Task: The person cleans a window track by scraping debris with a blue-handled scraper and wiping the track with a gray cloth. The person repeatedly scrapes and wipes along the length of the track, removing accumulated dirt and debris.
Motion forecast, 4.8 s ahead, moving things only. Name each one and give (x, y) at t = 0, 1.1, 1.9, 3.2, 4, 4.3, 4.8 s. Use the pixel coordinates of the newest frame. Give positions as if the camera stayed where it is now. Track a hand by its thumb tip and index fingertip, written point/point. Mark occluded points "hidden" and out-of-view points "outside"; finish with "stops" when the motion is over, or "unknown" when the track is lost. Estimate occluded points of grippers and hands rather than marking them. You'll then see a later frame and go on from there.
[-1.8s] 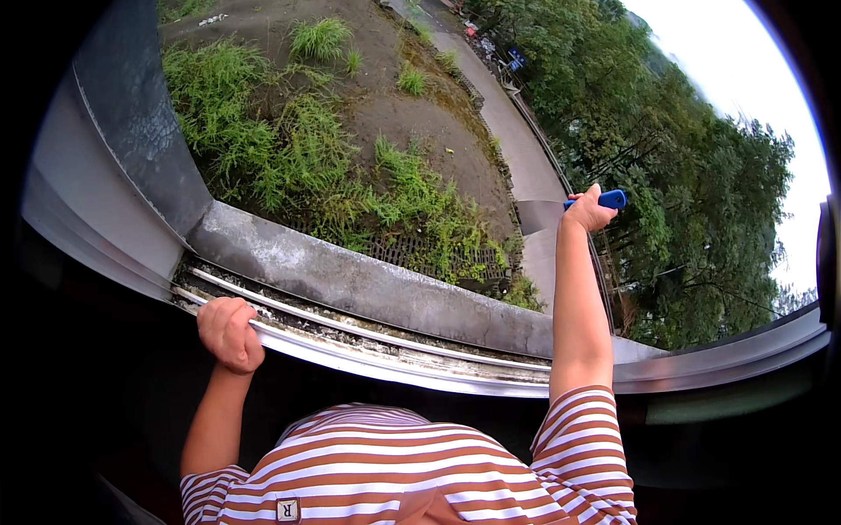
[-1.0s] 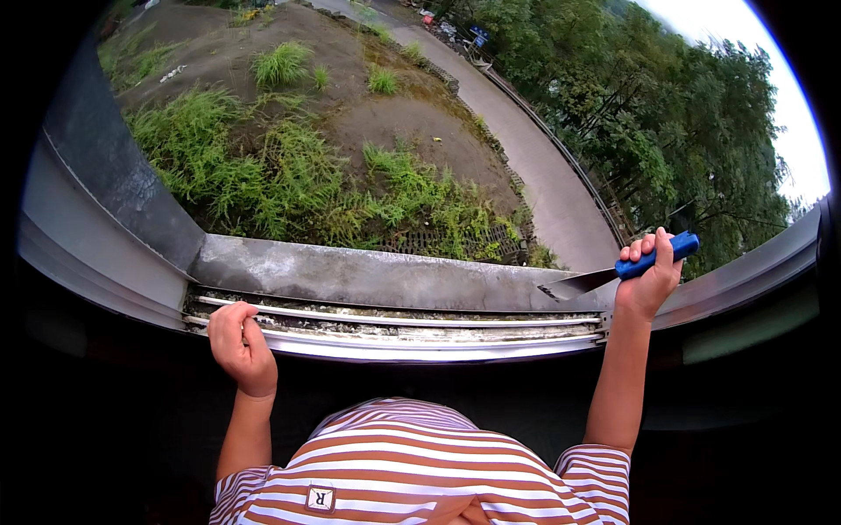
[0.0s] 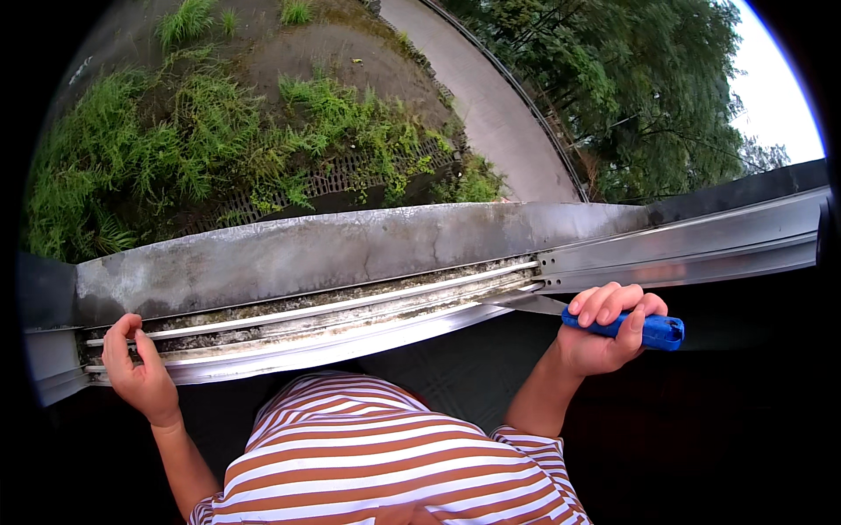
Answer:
blue-handled scraper: (569, 314) (558, 272) (567, 293) (557, 297) (561, 296) (575, 282) (561, 252)
left hand: (135, 332)/(133, 319) (125, 349)/(127, 334) (128, 343)/(131, 329) stops
right hand: (647, 316)/(641, 306) (609, 230)/(612, 240) (629, 299)/(627, 294) (613, 314)/(610, 303) (613, 318)/(614, 306) (626, 277)/(632, 278) (604, 208)/(610, 218)

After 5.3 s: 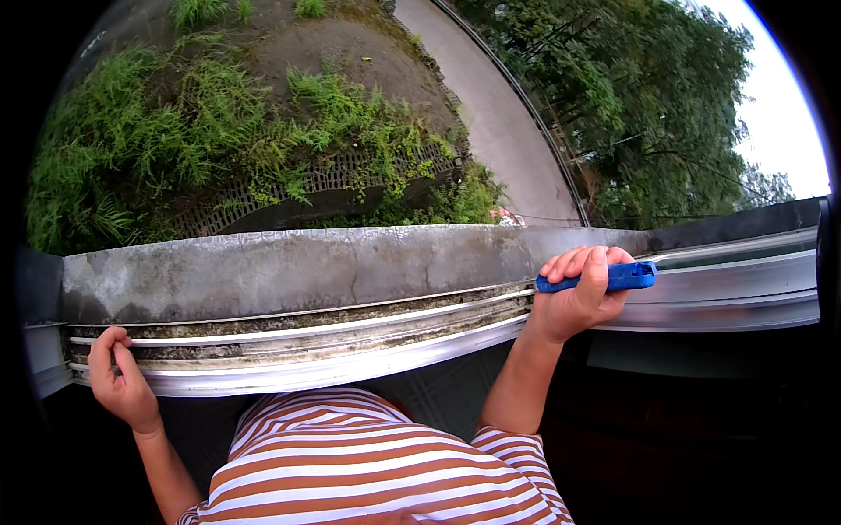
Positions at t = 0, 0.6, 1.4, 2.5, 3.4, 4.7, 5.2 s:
blue-handled scraper: (547, 283) (535, 279) (510, 282) (449, 283) (432, 317) (427, 394) (519, 394)
left hand: (115, 341)/(118, 331) (118, 342)/(121, 332) (119, 343)/(123, 333) (121, 344)/(126, 335) (127, 348)/(129, 336) (132, 342)/(139, 339) (131, 342)/(136, 335)
right hand: (597, 241)/(603, 254) (583, 228)/(589, 248) (555, 221)/(566, 243) (500, 211)/(512, 241) (491, 262)/(511, 283) (424, 433)/(456, 412) (528, 431)/(552, 409)

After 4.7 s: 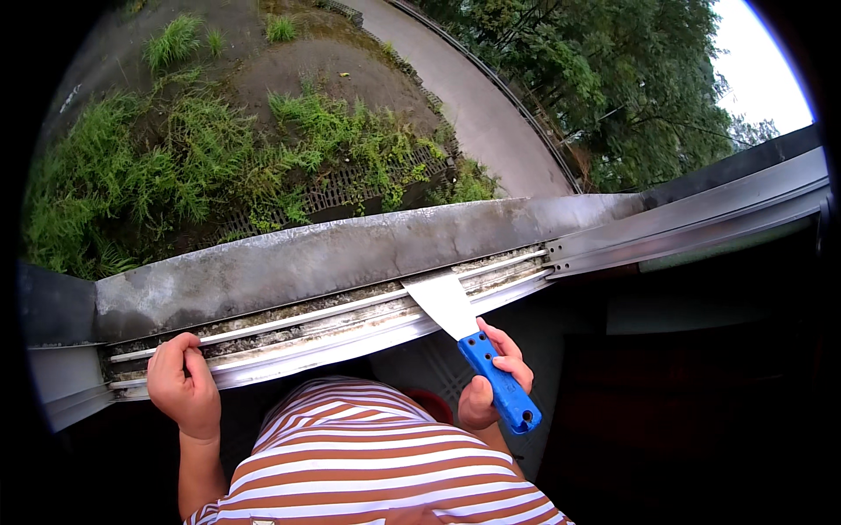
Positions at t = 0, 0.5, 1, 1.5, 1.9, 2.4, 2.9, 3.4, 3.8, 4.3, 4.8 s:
blue-handled scraper: (474, 345) (552, 336) (561, 291) (548, 294) (532, 322) (538, 329) (559, 294) (532, 299) (516, 327) (514, 337) (578, 303)
right hand: (478, 381)/(502, 358) (566, 366)/(583, 346) (587, 295)/(596, 285) (567, 298)/(579, 288) (543, 346)/(559, 329) (547, 354)/(564, 339) (585, 299)/(591, 289) (546, 302)/(564, 290) (529, 349)/(547, 331) (524, 369)/(538, 351) (600, 316)/(607, 306)

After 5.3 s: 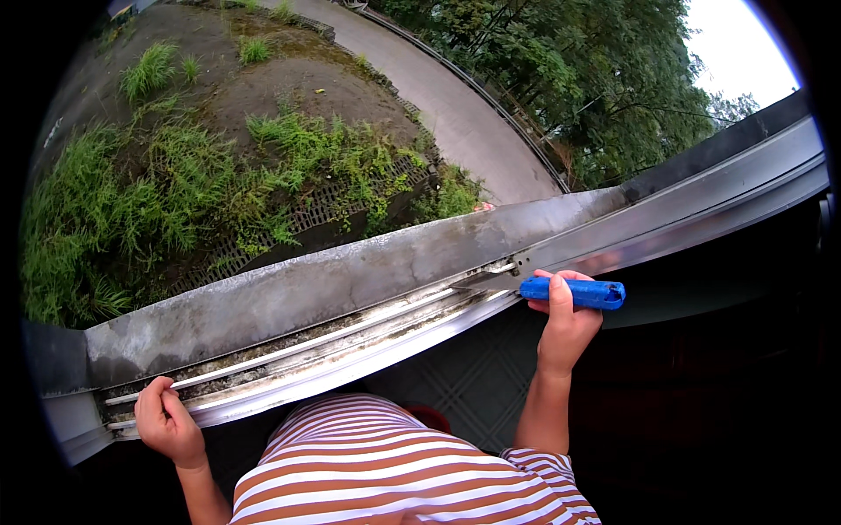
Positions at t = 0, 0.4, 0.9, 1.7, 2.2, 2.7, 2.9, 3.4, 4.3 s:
blue-handled scraper: (532, 289) (520, 324) (509, 339) (550, 313) (550, 261) (537, 233) (534, 232) (505, 246) (387, 271)
left hand: (161, 391)/(166, 383) (159, 393)/(165, 386) (158, 391)/(164, 383) (160, 392)/(166, 384) (159, 401)/(163, 389) (162, 425)/(160, 406) (160, 426)/(159, 406) (164, 411)/(164, 392) (174, 402)/(173, 385)
right hand: (556, 278)/(561, 274) (536, 339)/(551, 324) (522, 364)/(536, 346) (582, 317)/(584, 304) (588, 238)/(584, 239) (554, 190)/(557, 198) (548, 187)/(552, 197) (518, 199)/(526, 208) (388, 216)/(411, 226)

